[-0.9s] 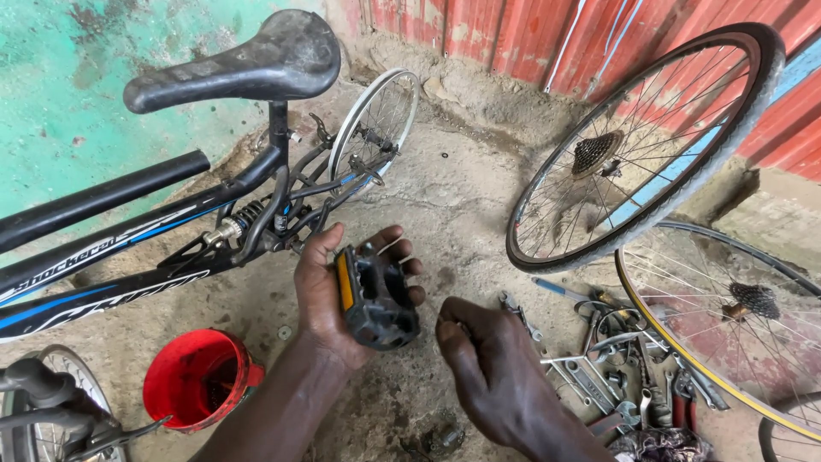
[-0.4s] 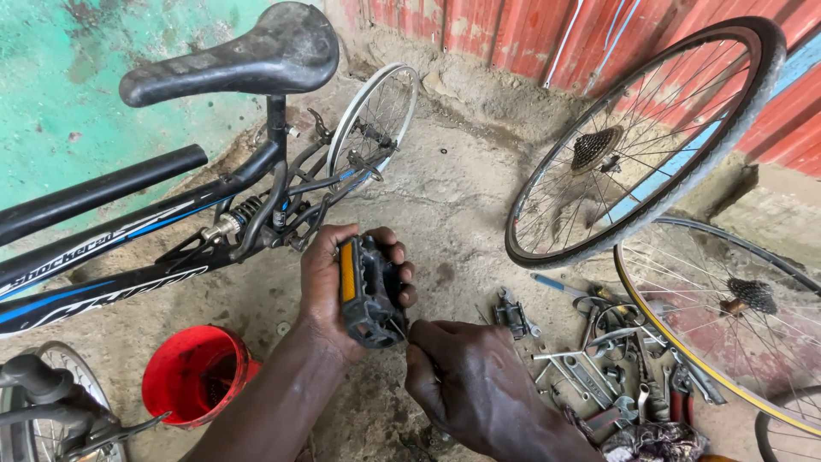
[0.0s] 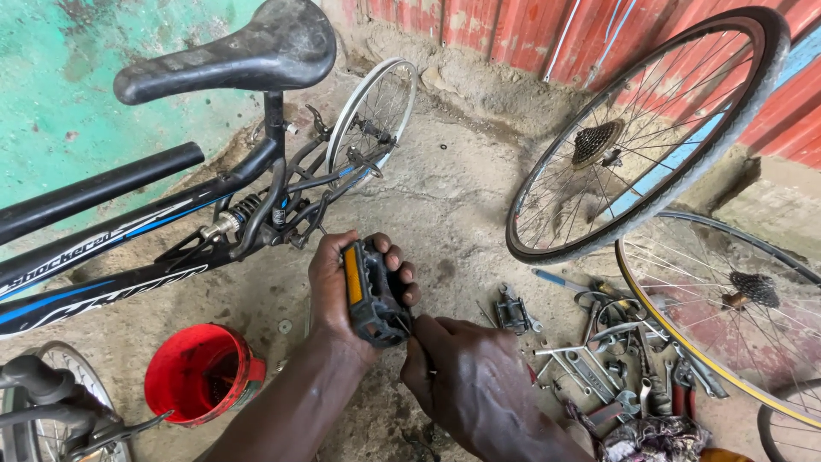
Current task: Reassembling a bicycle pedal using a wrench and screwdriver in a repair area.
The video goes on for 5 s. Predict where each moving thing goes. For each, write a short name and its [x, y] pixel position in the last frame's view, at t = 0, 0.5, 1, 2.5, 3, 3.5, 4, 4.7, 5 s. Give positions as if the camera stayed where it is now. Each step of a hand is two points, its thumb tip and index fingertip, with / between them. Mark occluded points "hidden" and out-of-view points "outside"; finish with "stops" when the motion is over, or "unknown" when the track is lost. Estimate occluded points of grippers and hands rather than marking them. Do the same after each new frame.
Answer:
black bicycle pedal with orange reflector: [375, 293] [364, 294] [379, 302] [374, 298] [371, 295] [374, 313] [372, 321] [384, 325] [385, 308]
thin metal pin tool: [404, 327] [394, 326] [421, 337] hidden hidden [412, 332] [443, 339] [429, 339] hidden
left hand: [352, 235]/[376, 242] [340, 239]/[368, 244] [349, 248]/[376, 256] [343, 252]/[368, 262] [344, 247]/[362, 259] [348, 257]/[376, 263] [350, 255]/[386, 269] [377, 267]/[400, 287] [353, 259]/[374, 281]
right hand: [424, 348]/[420, 366] [405, 334]/[417, 337] [351, 360]/[404, 299] [353, 330]/[390, 302] [351, 339]/[386, 310] [425, 304]/[401, 320] [409, 349]/[411, 343] [410, 356]/[416, 340] [464, 305]/[460, 297]

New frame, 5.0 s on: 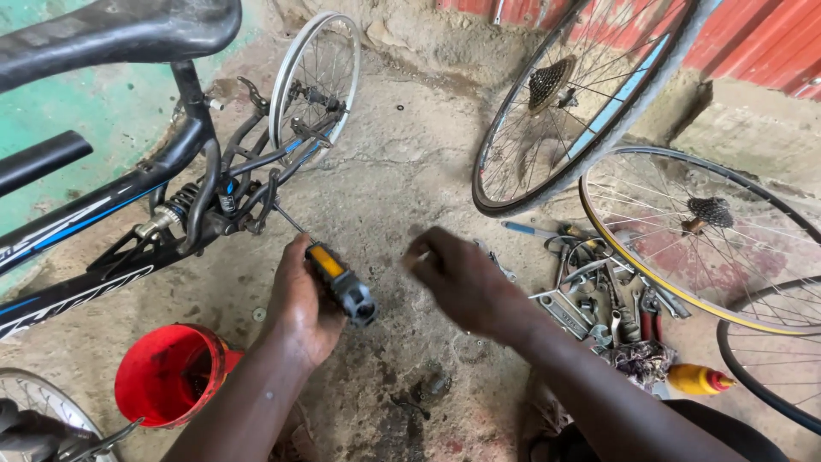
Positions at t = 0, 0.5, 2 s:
black bicycle pedal with orange reflector: [340, 282] [399, 260] [419, 269]
left hand: [298, 237]/[325, 257] [348, 233]/[372, 235] [368, 268]/[370, 259]
right hand: [415, 269]/[413, 261] [408, 265]/[402, 258] [442, 246]/[419, 255]

